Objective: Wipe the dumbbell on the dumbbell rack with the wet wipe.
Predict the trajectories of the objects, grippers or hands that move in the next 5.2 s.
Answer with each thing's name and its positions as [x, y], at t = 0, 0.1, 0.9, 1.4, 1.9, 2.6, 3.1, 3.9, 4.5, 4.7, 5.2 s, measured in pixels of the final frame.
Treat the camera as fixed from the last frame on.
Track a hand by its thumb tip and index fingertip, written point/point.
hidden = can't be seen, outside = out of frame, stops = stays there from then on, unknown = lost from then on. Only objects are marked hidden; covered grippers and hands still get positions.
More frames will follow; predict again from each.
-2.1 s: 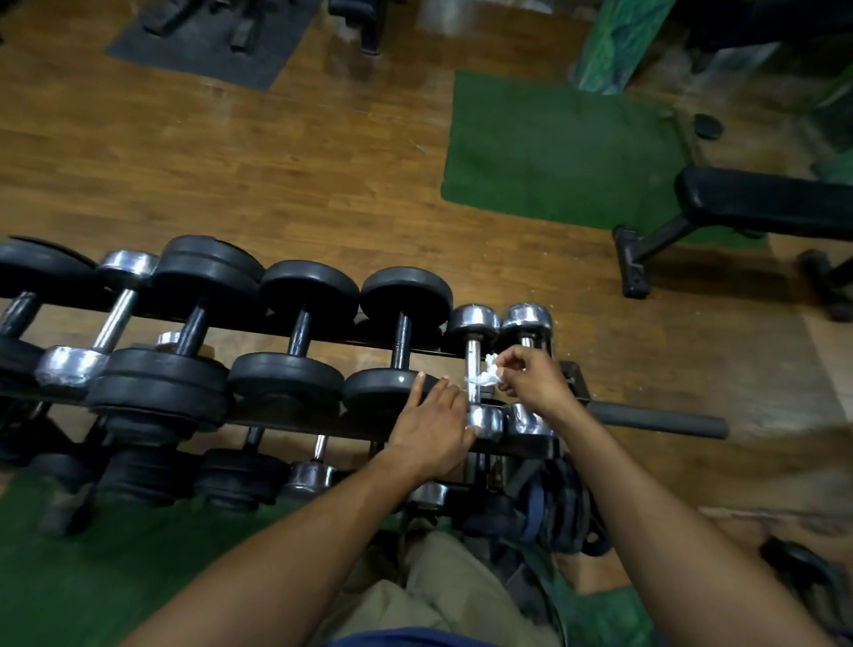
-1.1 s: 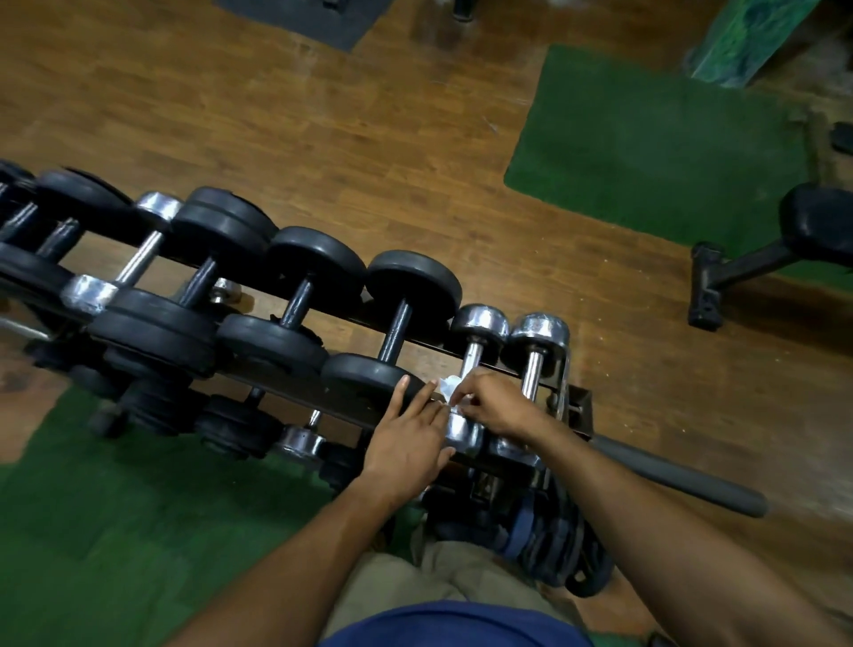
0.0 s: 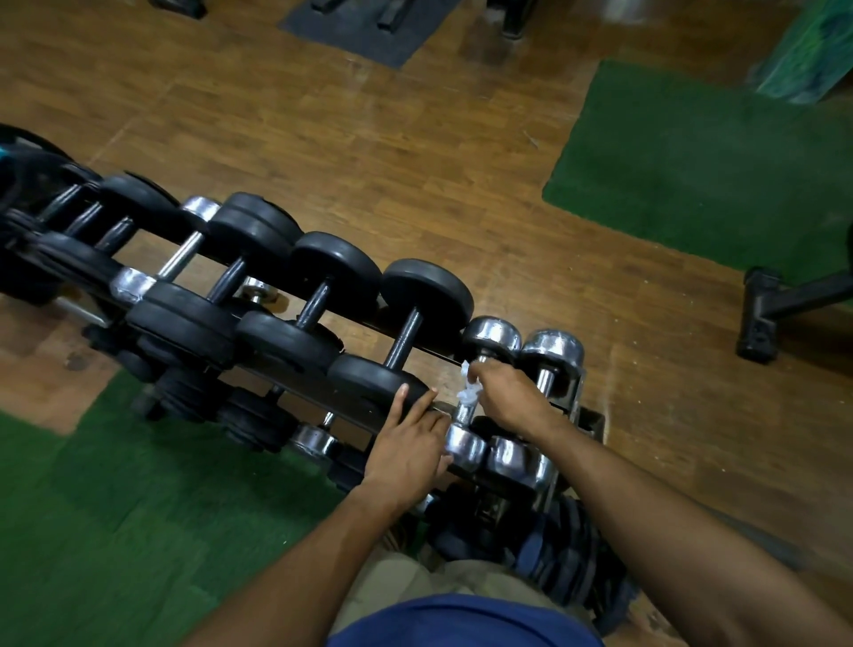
crumpled white wet wipe: [468, 388] [478, 370] [484, 364] [484, 386] [467, 414] [474, 419] [477, 420] hidden hidden [441, 408] [463, 351]
right hand: [485, 390]/[472, 379] [497, 378]/[484, 358] [492, 371]/[489, 375] [497, 392]/[488, 388] [480, 424]/[478, 428] [491, 406]/[474, 409] [490, 413]/[484, 422] [465, 372]/[473, 372] [451, 410]/[455, 413] [448, 411]/[446, 418] [493, 372]/[474, 362]

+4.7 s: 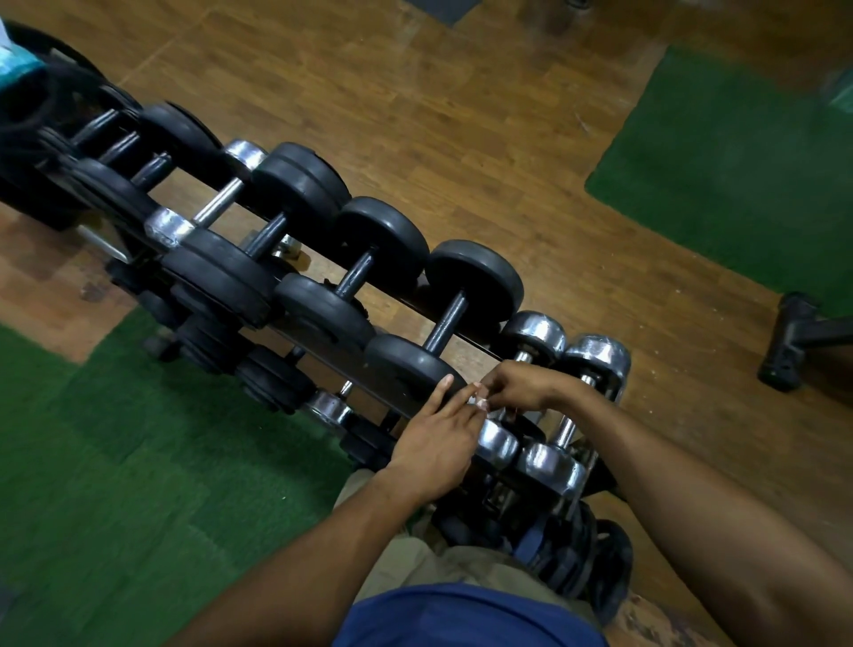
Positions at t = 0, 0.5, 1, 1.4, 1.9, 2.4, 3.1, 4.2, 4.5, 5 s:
crumpled white wet wipe: [478, 402] [505, 345] [532, 372] [511, 410] [542, 401] [552, 434] [546, 419] [596, 383] [591, 404] [574, 434]
left hand: [473, 442]/[482, 396] [474, 444]/[481, 402] [478, 443]/[481, 405] [477, 443]/[481, 405] [522, 462]/[512, 413] [557, 482]/[537, 426] [554, 473]/[528, 439] [562, 465]/[524, 441] stops
right hand: [484, 406]/[483, 412] [534, 372]/[515, 358] [534, 388]/[529, 373] [513, 420]/[512, 411] [536, 402]/[547, 409] [568, 444]/[558, 430] [561, 433]/[550, 423] [609, 404]/[594, 380] [598, 394]/[594, 394] [582, 439]/[583, 430]

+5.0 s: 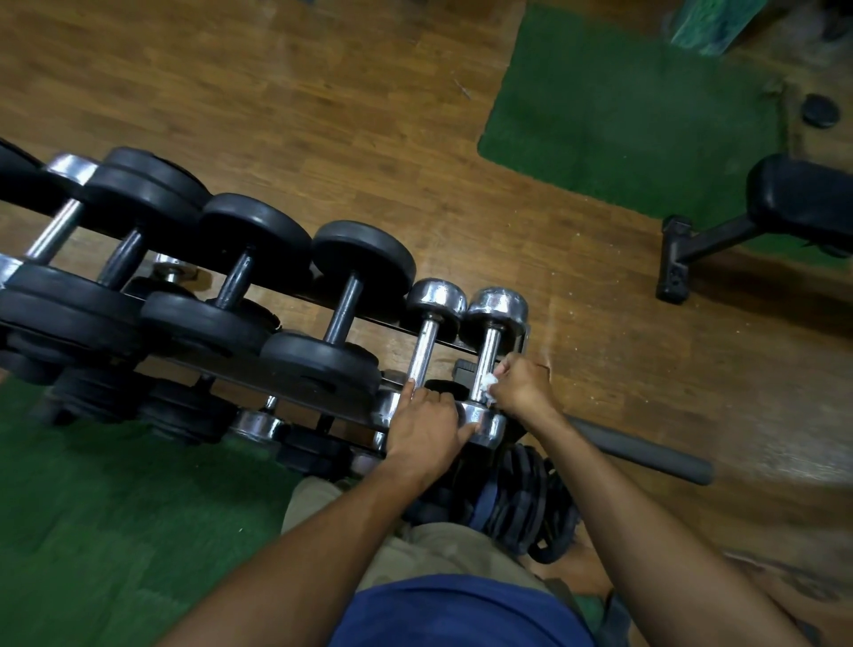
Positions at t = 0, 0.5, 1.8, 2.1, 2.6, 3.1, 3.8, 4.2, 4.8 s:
crumpled white wet wipe: [489, 386] [503, 352] [485, 330] [481, 345] [474, 369] [466, 395] [495, 382] [487, 365] [258, 365]
left hand: [477, 420]/[445, 406] [478, 419]/[445, 407] [477, 419]/[445, 409] [476, 416]/[439, 403] [472, 417]/[442, 406] [477, 416]/[444, 403] [477, 420]/[444, 404] [459, 412]/[439, 370] [208, 445]/[182, 378]
right hand: [498, 388]/[496, 380] [508, 359]/[501, 344] [504, 339]/[485, 331] [474, 346]/[480, 347] [467, 372]/[473, 372] [472, 387]/[465, 392] [502, 388]/[499, 378] [491, 364]/[493, 356] [270, 360]/[264, 359]

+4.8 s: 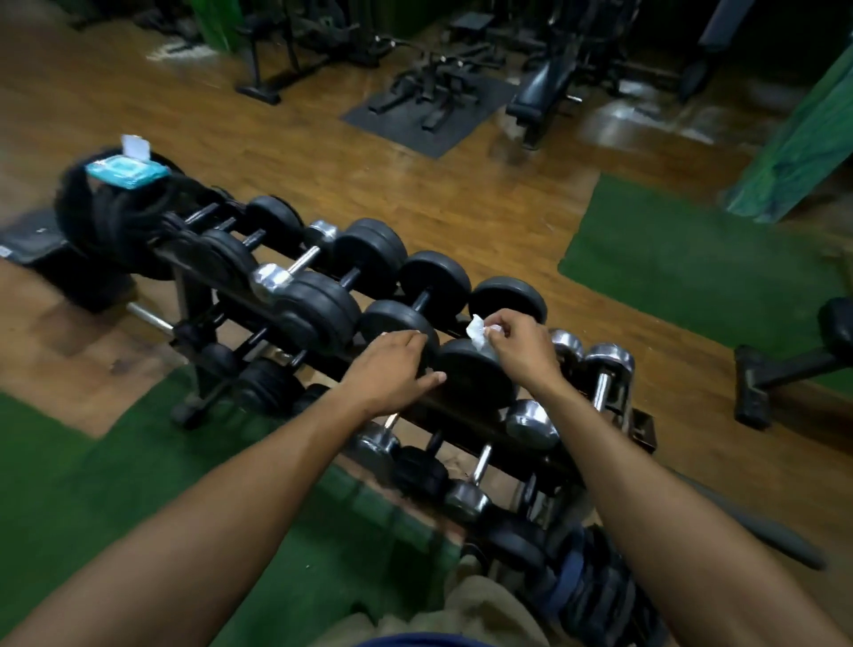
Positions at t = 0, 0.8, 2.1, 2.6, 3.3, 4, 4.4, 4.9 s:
crumpled white wet wipe: [478, 331] [228, 305] [94, 255] [127, 245] [135, 273] [203, 306] [201, 325] [202, 313]
left hand: [445, 371]/[426, 334] [161, 333]/[130, 308] [18, 258]/[17, 259] [70, 232]/[79, 229] [77, 265]/[96, 267] [191, 326]/[194, 311] [200, 331]/[194, 315] [203, 331]/[191, 314]
right hand: [488, 327]/[482, 328] [238, 292]/[229, 299] [95, 257]/[102, 256] [125, 247]/[135, 244] [129, 279]/[134, 278] [208, 308]/[207, 307] [199, 327]/[195, 328] [206, 318]/[200, 315]

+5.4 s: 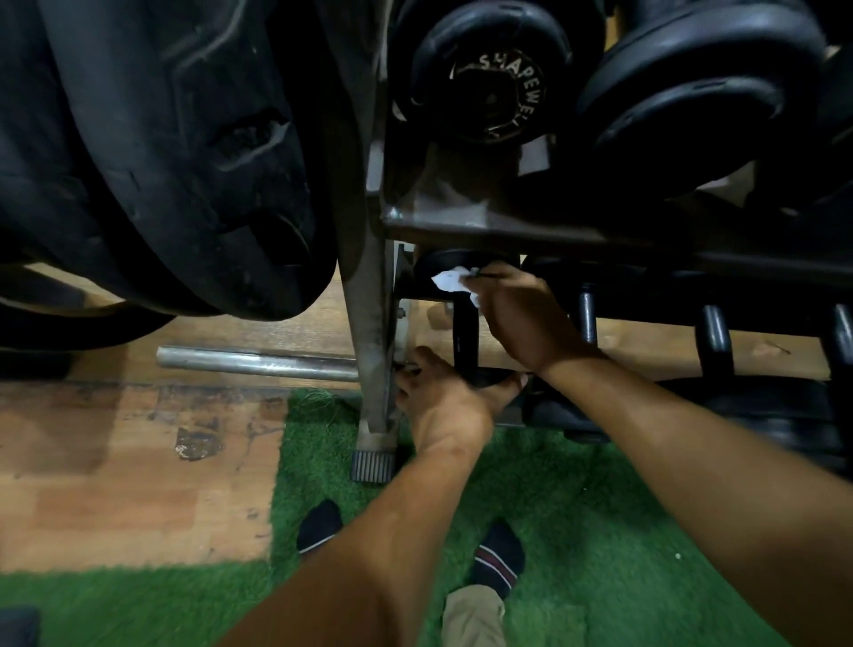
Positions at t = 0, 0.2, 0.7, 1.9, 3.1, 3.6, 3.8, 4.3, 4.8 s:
crumpled white wet wipe: [456, 282] [486, 312] [486, 299] [492, 355] hidden hidden [456, 347] [487, 353] [486, 333]
left hand: [524, 372]/[417, 345] [527, 371]/[422, 347] [525, 374]/[430, 354] [529, 374]/[434, 354] unknown
right hand: [481, 299]/[463, 281] [490, 312]/[483, 315] [484, 310]/[482, 304] [499, 359]/[485, 366] [450, 300]/[455, 301] [455, 350]/[449, 334] [468, 353]/[456, 336] [502, 356]/[494, 350] [485, 344]/[471, 338]

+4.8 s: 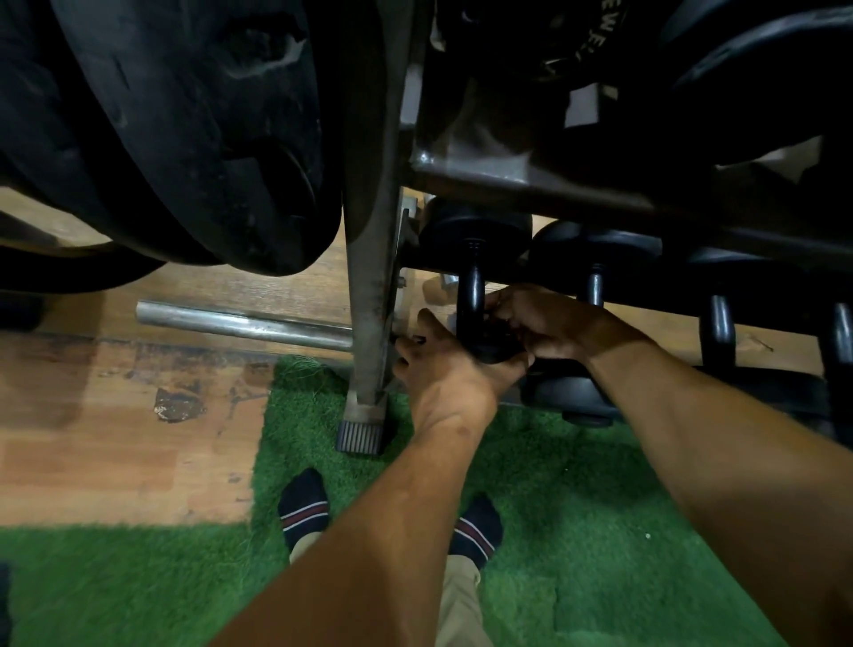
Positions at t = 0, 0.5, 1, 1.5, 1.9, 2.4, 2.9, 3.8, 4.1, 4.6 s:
crumpled white wet wipe: [490, 309] [491, 288] [491, 267] [537, 267] [603, 311] [592, 309] [589, 309] [604, 280] [613, 302] [603, 349]
left hand: [529, 351]/[420, 311] [530, 352]/[422, 315] [530, 350]/[420, 311] [541, 351]/[438, 322] [615, 428]/[546, 359] [585, 409]/[557, 346] [587, 413]/[559, 344] [585, 411]/[562, 343] [586, 413]/[555, 345] [594, 415]/[558, 351]
right hand: [488, 320]/[474, 313] [493, 325]/[473, 325] [484, 286]/[482, 270] [545, 274]/[537, 264] [617, 321]/[608, 315] [618, 318]/[588, 316] [612, 321]/[595, 322] [605, 283]/[612, 285] [610, 307]/[614, 307] [609, 359]/[607, 355]

